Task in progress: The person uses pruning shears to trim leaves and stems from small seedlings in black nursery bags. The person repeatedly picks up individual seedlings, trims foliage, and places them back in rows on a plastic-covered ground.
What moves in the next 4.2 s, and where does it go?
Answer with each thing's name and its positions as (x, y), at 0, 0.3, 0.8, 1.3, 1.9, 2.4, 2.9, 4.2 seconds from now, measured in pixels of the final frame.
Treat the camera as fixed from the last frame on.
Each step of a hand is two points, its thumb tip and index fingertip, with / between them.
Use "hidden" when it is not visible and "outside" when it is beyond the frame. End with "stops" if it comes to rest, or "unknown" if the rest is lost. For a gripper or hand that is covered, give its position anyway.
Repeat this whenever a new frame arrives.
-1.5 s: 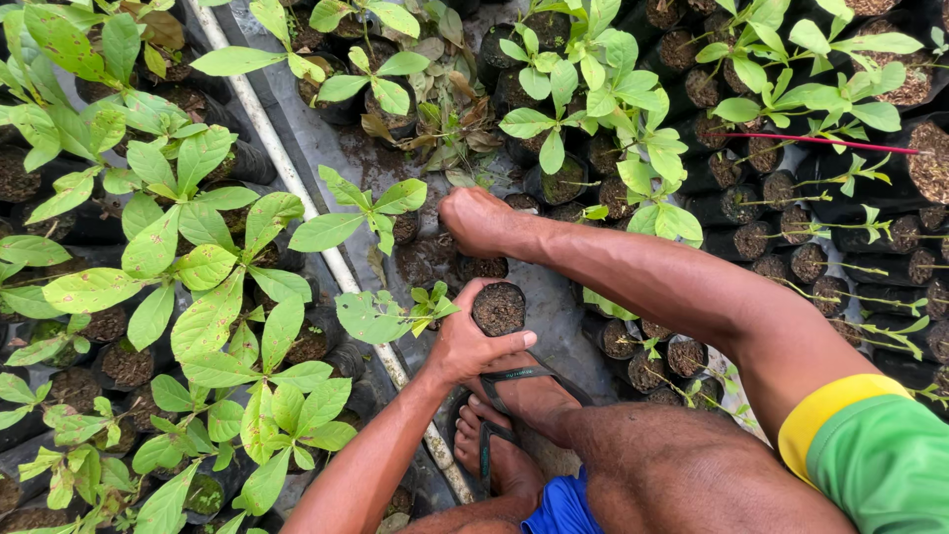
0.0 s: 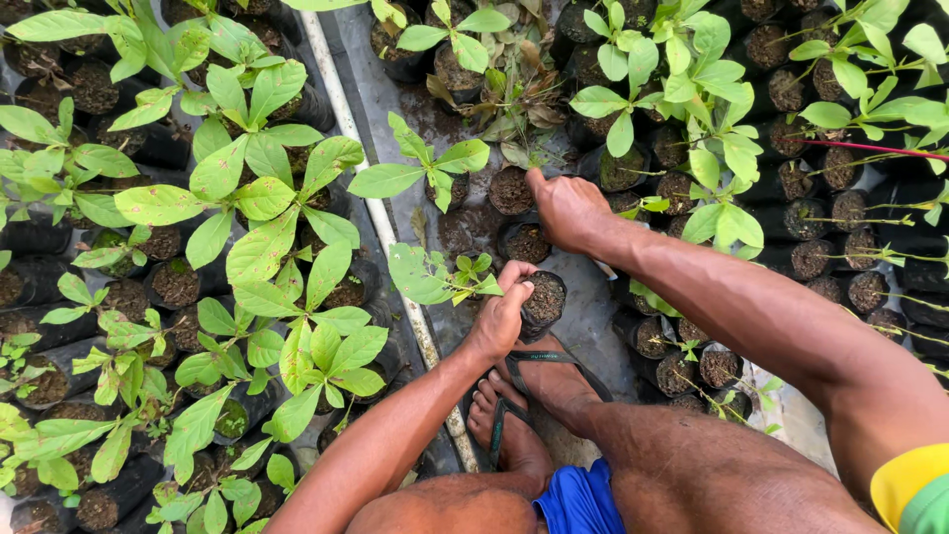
blue-handled cutting tool: (605, 268) (607, 279) (605, 250) hidden hidden hidden hidden outside
black nursery bag of soil: (541, 301) (549, 306) (562, 320) (299, 520) outside outside outside outside
black nursery bag of soil: (512, 190) (513, 191) (520, 180) hidden hidden (231, 340) (232, 300) outside
black nursery bag of soil: (525, 242) (523, 246) hidden hidden hidden (305, 359) (317, 335) outside
left hand: (525, 285)/(538, 279) (539, 292)/(544, 281) (567, 282)/(560, 277) (281, 487)/(294, 470) outside outside outside outside
right hand: (555, 215)/(547, 189) (544, 235)/(537, 208) (539, 204)/(546, 194) (406, 207)/(416, 198) (264, 331)/(265, 322) (254, 329)/(251, 324) (268, 295)/(261, 292) outside

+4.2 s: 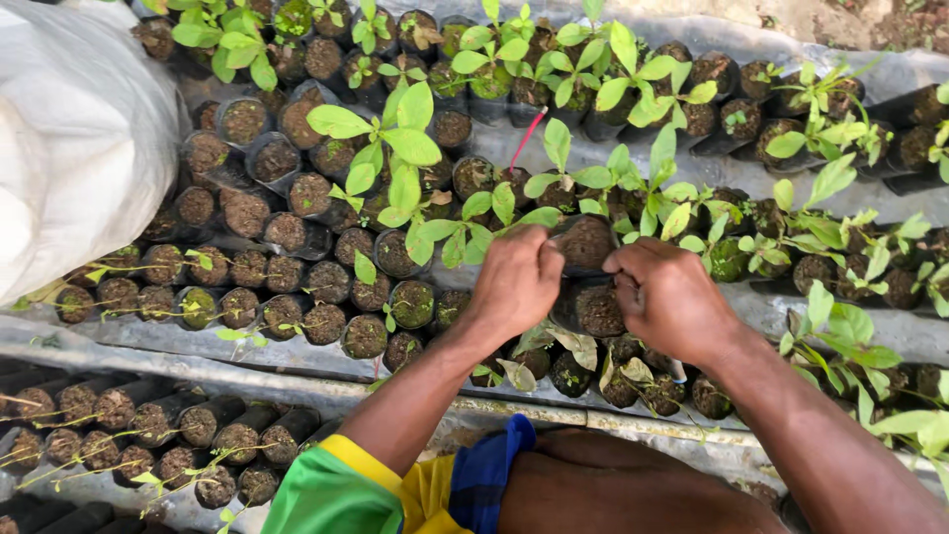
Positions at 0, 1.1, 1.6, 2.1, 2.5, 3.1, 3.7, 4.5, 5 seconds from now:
blue-handled cutting tool: (676, 368) (739, 283) (604, 190) hidden hidden hidden hidden outside outside
black nursery bag of soil: (583, 245) (500, 146) (500, 146) (500, 146) (500, 146) (500, 146) hidden hidden hidden
black nursery bag of soil: (590, 309) (689, 202) (575, 119) hidden hidden hidden hidden hidden hidden
thin red marker stick: (528, 136) (528, 136) (528, 136) (528, 136) (545, 117) outside outside outside outside
seedling with holey leaf in black bag: outside outside outside outside outside outside outside outside (780, 526)
left hand: (548, 245)/(542, 256) (490, 133)/(482, 134) (447, 291)/(445, 271) (496, 172)/(496, 141) (530, 155)/(532, 149) outside outside outside (731, 494)/(723, 486)
right hand: (630, 283)/(615, 264) (745, 189)/(747, 173) (594, 118)/(603, 95) (611, 172)/(620, 143) (824, 402)/(837, 387) outside outside outside outside

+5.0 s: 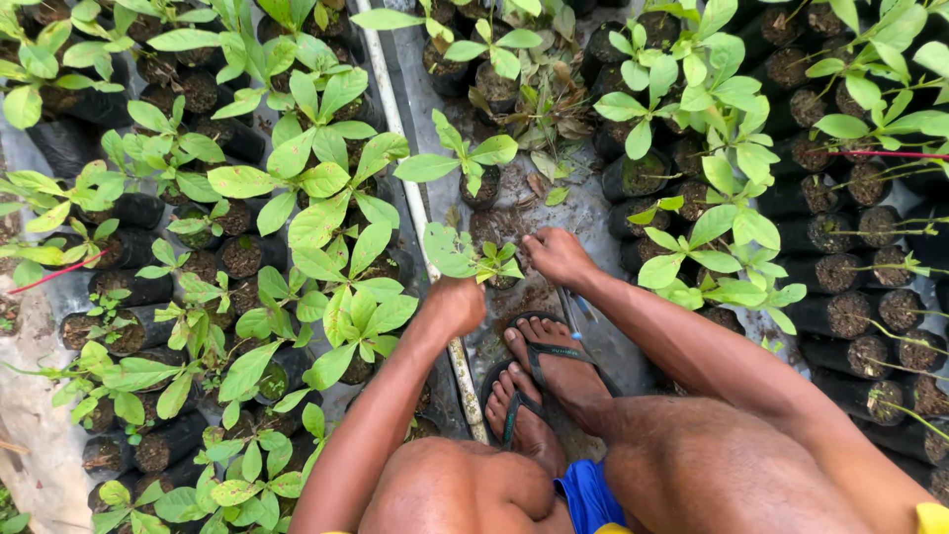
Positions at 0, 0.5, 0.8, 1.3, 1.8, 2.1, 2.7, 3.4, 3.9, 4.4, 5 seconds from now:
blue-handled cutting tool: (569, 309) (527, 242) (484, 180) (594, 246) (596, 243) (549, 213) (522, 308) (449, 332) (428, 340) (425, 334) (423, 329)
leafy seedling in black bag: (473, 177) (464, 169) (451, 95) (446, 96) hidden hidden hidden hidden hidden hidden hidden
seedling with holey leaf in black bag: (482, 264) (480, 272) (487, 267) (457, 148) stops
tall broad-leaved seedling: (357, 329) (357, 329) (357, 329) (357, 329) (357, 329) (357, 329) (357, 329) (357, 336) (360, 338) (372, 321) (373, 314)
left hand: (480, 293)/(479, 291) (490, 278)/(489, 274) (490, 272)/(492, 271) (455, 164)/(458, 180) (530, 311)/(525, 299) (524, 372)/(517, 339) (394, 353)/(324, 331) (348, 354)/(301, 328) (356, 356)/(331, 350) (364, 343)/(353, 345) (367, 324)/(357, 330)
right hand: (518, 234)/(528, 246) (485, 173)/(490, 186) (460, 99)/(463, 123) (548, 184)/(547, 172) (527, 241)/(504, 219) (494, 241)/(459, 219) (491, 297)/(469, 273) (461, 346)/(449, 334) (447, 355)/(442, 334) (438, 349)/(440, 334) (431, 343)/(432, 325)

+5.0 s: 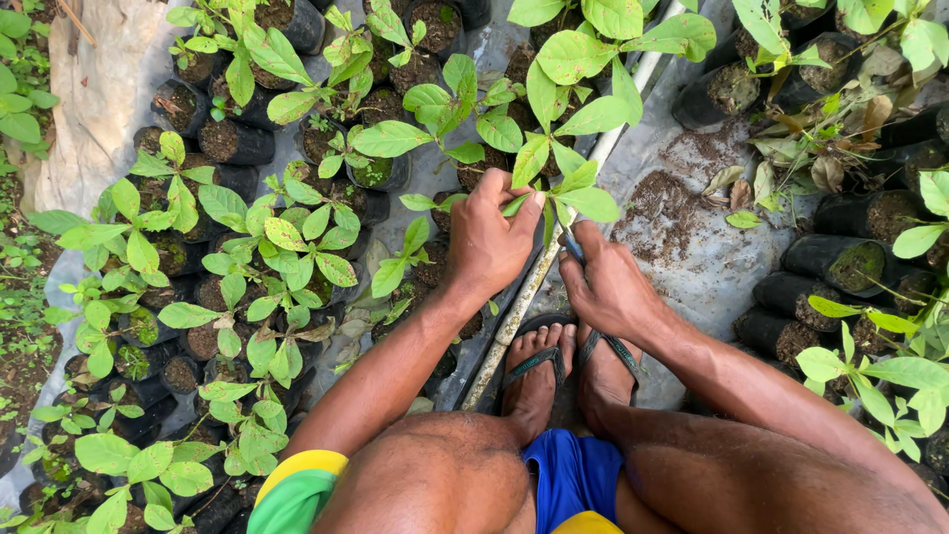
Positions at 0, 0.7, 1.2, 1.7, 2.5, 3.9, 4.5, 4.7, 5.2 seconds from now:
blue-handled cutting tool: (569, 240) (539, 216) (542, 220) (544, 217) (568, 207) (562, 209) (561, 210) (567, 225) (573, 223)
tall broad-leaved seedling: (546, 190) (513, 178) (514, 179) (514, 180) (524, 177) (528, 168) (532, 167) (538, 160) (545, 157)
left hand: (540, 195)/(520, 192) (481, 176)/(481, 178) (483, 178)/(483, 179) (486, 183)/(486, 183) (495, 214)/(490, 210) (498, 216)/(492, 211) (503, 203)/(496, 202) (506, 190)/(506, 187) (533, 201)/(537, 191)
right hand: (567, 260)/(578, 244) (549, 243)/(568, 231) (553, 244)/(572, 232) (553, 241)/(564, 226) (579, 218)/(584, 207) (573, 193)/(583, 190) (572, 202)/(574, 201) (568, 243)/(579, 239) (562, 241)/(573, 243)

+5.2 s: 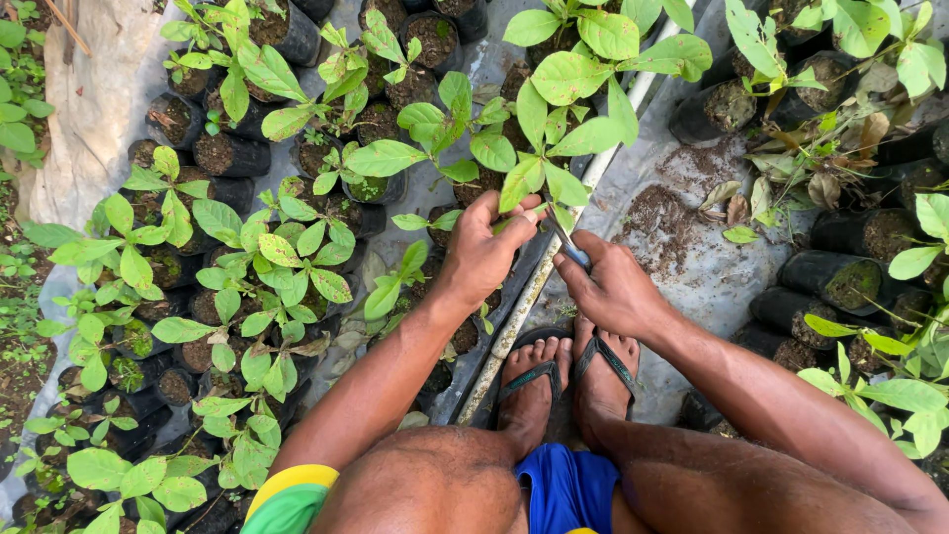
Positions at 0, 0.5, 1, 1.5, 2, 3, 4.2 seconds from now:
blue-handled cutting tool: (568, 242) (598, 246) (617, 236) (614, 219) (570, 191) (580, 189) (584, 207)
tall broad-leaved seedling: (540, 178) (537, 174) (540, 175) (542, 159) (547, 163) (560, 164) (568, 161)
left hand: (528, 221)/(532, 210) (519, 230)/(515, 232) (521, 235)/(516, 235) (532, 259)/(502, 268) (534, 162)/(525, 164) (541, 164)/(537, 156) (554, 172)/(551, 155)
right hand: (557, 261)/(568, 261) (587, 250)/(595, 242) (604, 250)/(616, 232) (611, 241)/(618, 231) (569, 218)/(586, 208) (576, 224)/(587, 204) (576, 228)/(580, 228)

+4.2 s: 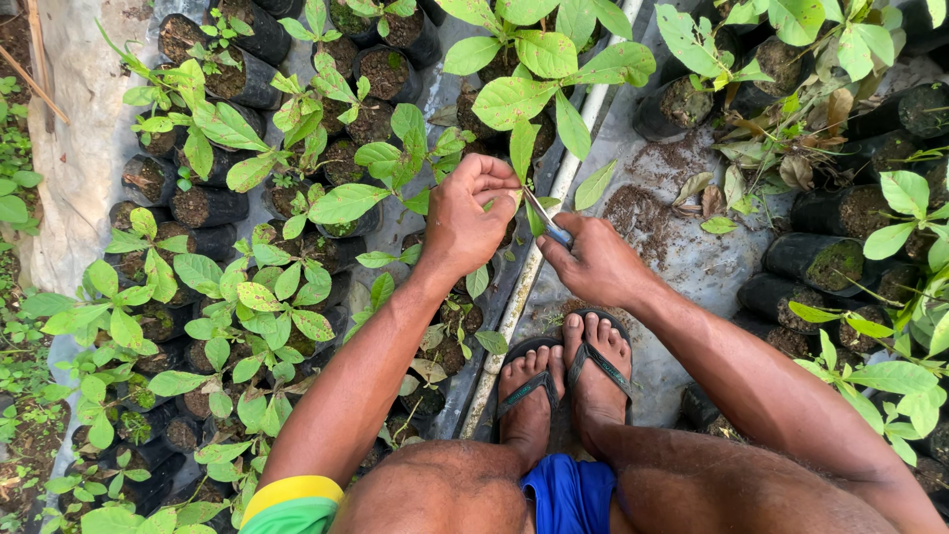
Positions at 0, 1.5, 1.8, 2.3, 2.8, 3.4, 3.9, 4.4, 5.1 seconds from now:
blue-handled cutting tool: (549, 221) (548, 193) (547, 195) (549, 197) (564, 186) (555, 152) (562, 154) (539, 122) (536, 122)
tall broad-leaved seedling: (523, 181) (510, 176) (512, 176) (509, 182) (502, 156) (503, 152) hidden hidden hidden
left hand: (513, 192)/(509, 175) (500, 197)/(491, 155) (500, 198)/(493, 154) (501, 196)/(492, 156) (500, 170)/(473, 143) (502, 173)/(491, 152) (491, 179)/(485, 153) (494, 184)/(507, 137) (502, 175)/(504, 133)
right hand: (542, 244)/(548, 242) (556, 205)/(568, 190) (553, 205)/(563, 190) (550, 209)/(560, 194) (560, 205)/(574, 196) (566, 167)/(586, 165) (573, 162)/(603, 174) (521, 155)/(532, 139) (508, 151)/(531, 143)

